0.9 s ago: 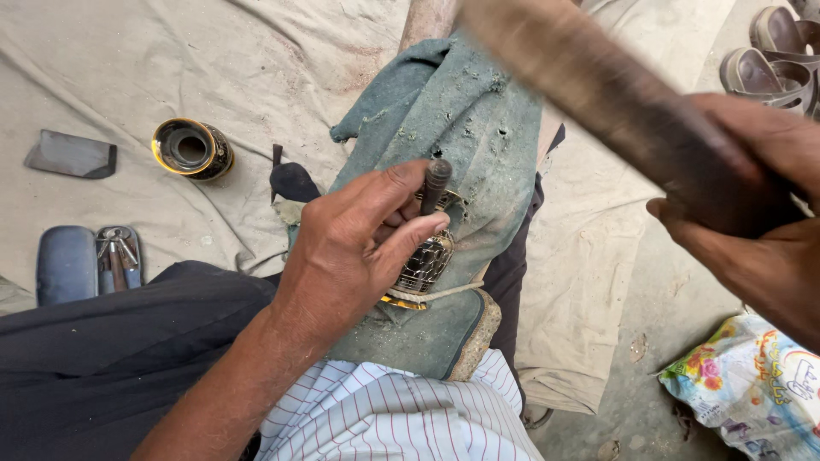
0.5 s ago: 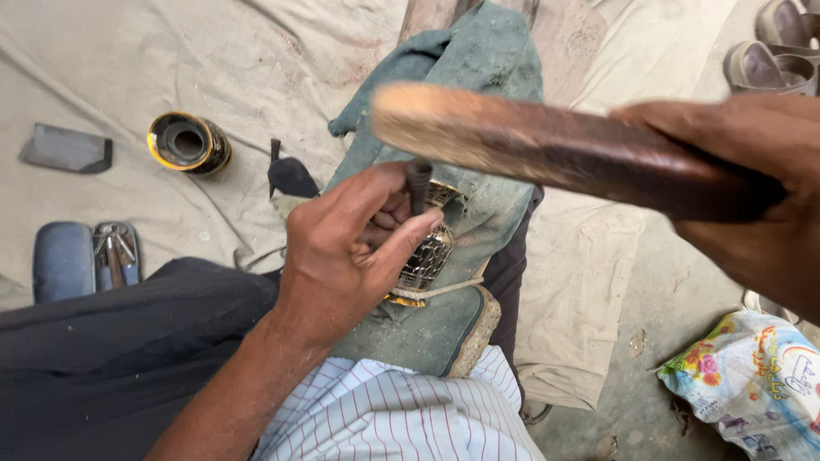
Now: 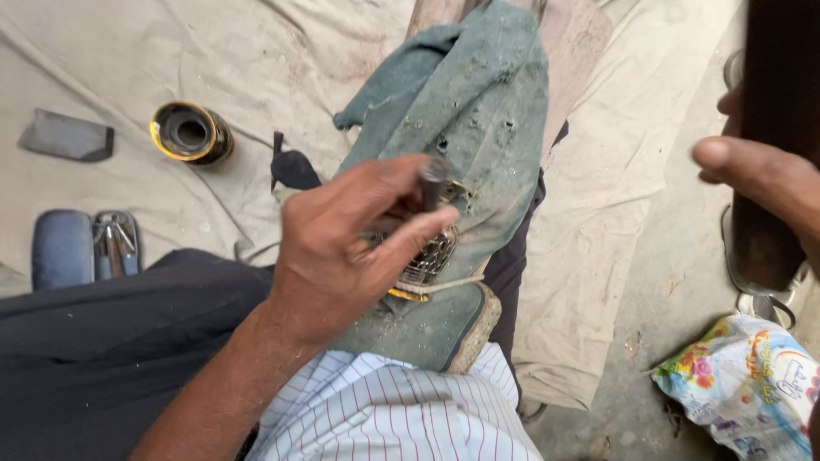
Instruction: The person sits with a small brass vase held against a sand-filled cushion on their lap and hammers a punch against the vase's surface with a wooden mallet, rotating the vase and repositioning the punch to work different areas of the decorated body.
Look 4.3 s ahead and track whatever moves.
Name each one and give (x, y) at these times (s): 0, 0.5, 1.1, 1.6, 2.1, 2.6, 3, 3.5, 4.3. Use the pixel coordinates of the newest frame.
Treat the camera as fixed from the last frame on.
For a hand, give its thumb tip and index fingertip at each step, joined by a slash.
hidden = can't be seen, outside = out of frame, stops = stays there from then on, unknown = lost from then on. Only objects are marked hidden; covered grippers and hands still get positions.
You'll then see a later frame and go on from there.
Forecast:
wooden mallet stick: (782, 122) (629, 184) (628, 205) (787, 145) (608, 207) (588, 242) (698, 217) (659, 171) (627, 208)
dark metal punch: (432, 187) (465, 194) (467, 193) (466, 188) (370, 160) (415, 220) (423, 211) (440, 214) (441, 232)
small engraved black and brass vase: (427, 247) (428, 245) (422, 247) (423, 247) (414, 235) (424, 243) (420, 247) (411, 243) (412, 242)
left hand: (447, 219)/(435, 160) (460, 231)/(469, 171) (461, 227)/(467, 173) (459, 228)/(464, 171) (396, 196)/(384, 152) (424, 252)/(417, 195) (430, 250)/(425, 187) (442, 248)/(442, 194) (442, 257)/(446, 207)
right hand: (672, 137)/(721, 89) (661, 264)/(675, 170) (640, 251)/(658, 165) (661, 225)/(685, 162) (555, 249)/(581, 203) (552, 276)/(569, 224) (594, 316)/(615, 263) (637, 261)/(668, 188) (653, 248)/(683, 198)

